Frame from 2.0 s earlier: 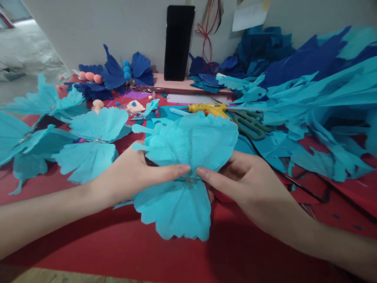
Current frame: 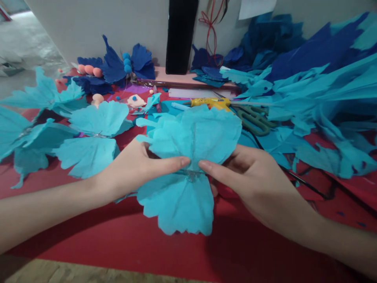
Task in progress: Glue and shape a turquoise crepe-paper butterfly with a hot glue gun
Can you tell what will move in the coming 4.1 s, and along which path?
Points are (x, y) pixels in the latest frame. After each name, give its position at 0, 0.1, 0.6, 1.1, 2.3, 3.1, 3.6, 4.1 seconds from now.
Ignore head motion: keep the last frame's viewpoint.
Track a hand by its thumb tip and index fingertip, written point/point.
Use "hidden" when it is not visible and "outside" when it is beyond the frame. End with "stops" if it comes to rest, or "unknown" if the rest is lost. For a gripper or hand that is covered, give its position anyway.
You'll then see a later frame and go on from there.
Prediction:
turquoise crepe-paper butterfly: (190, 172) (190, 172) (191, 171) (222, 126) (211, 145) (182, 159) (181, 162) (180, 162)
yellow hot glue gun: (215, 103) (215, 103) (215, 103) (215, 103) (215, 103) (215, 103) (222, 99) (226, 93)
left hand: (194, 168)/(193, 154) (193, 164)/(192, 156) (193, 162)/(188, 156) (195, 135)/(186, 154) (166, 128)/(177, 105) (162, 124)/(166, 117) (164, 131)/(162, 124) (160, 133)/(161, 130)
right hand: (191, 169)/(205, 173) (190, 170)/(205, 173) (192, 165)/(203, 168) (231, 119)/(220, 118) (211, 131)/(203, 136) (177, 153)/(188, 151) (226, 107)/(228, 111) (219, 105)/(231, 112)

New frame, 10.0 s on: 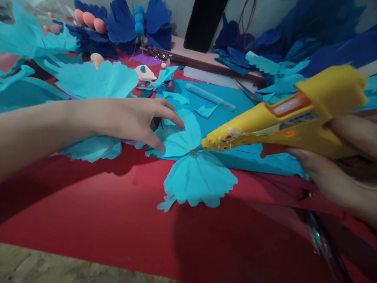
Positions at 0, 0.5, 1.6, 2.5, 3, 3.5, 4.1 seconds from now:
turquoise crepe-paper butterfly: (192, 155) (191, 154) (193, 148) (198, 145) (204, 144) (227, 112) (226, 134)
yellow hot glue gun: hidden hidden (289, 109) (272, 95) (247, 77) (342, 19) (342, 19)
left hand: (165, 148)/(181, 130) (164, 146)/(183, 130) (166, 143)/(181, 126) (183, 106)/(182, 88) (200, 118)/(192, 114) (211, 72)/(193, 79) (197, 113)/(215, 82)

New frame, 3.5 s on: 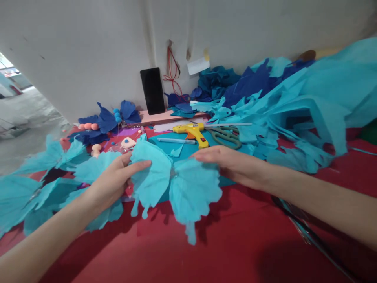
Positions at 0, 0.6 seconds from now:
turquoise crepe-paper butterfly: (173, 175) (184, 181)
left hand: (157, 161)/(153, 162) (160, 179)/(163, 161)
right hand: (190, 164)/(195, 168) (196, 183)/(200, 179)

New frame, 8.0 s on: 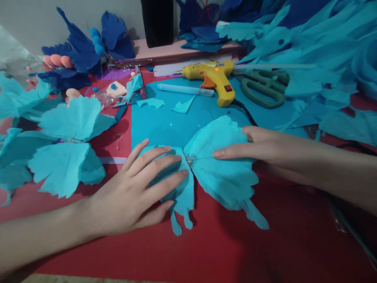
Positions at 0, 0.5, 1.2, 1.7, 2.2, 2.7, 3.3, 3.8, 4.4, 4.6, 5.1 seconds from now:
turquoise crepe-paper butterfly: (191, 164) (191, 163) (189, 162) (189, 163) (189, 162) (189, 162) (185, 157) (183, 160) stops
yellow hot glue gun: (214, 76) (214, 76) (214, 76) (214, 76) (214, 76) (214, 76) (214, 76) (217, 67) (234, 87) (229, 90) (260, 112)
left hand: (168, 196)/(184, 177) (168, 194)/(185, 177) (161, 191)/(183, 174) (162, 192)/(182, 176) (163, 193)/(183, 174) (163, 194)/(182, 175) (164, 190)/(183, 173) (166, 192)/(182, 172) (170, 198)/(183, 171) stops

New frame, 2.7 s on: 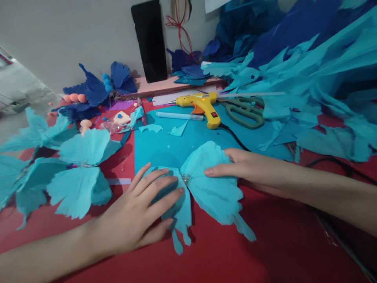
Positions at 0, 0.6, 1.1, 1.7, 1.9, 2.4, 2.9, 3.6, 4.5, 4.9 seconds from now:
yellow hot glue gun: (202, 105) (202, 105) (205, 101) (217, 120) (213, 124) (234, 143) (238, 141) (231, 150) stops
left hand: (166, 212)/(182, 194) (167, 208)/(182, 192) (169, 211)/(182, 191) (173, 216)/(183, 190) stops
right hand: (202, 178)/(209, 173) (215, 114)/(217, 111) (205, 104)/(216, 110) (224, 136)/(227, 117) (222, 139)/(219, 127) (232, 155)/(254, 164) (239, 152)/(253, 156) (227, 159)/(247, 164) (223, 159)/(249, 167) (227, 158)/(254, 168)

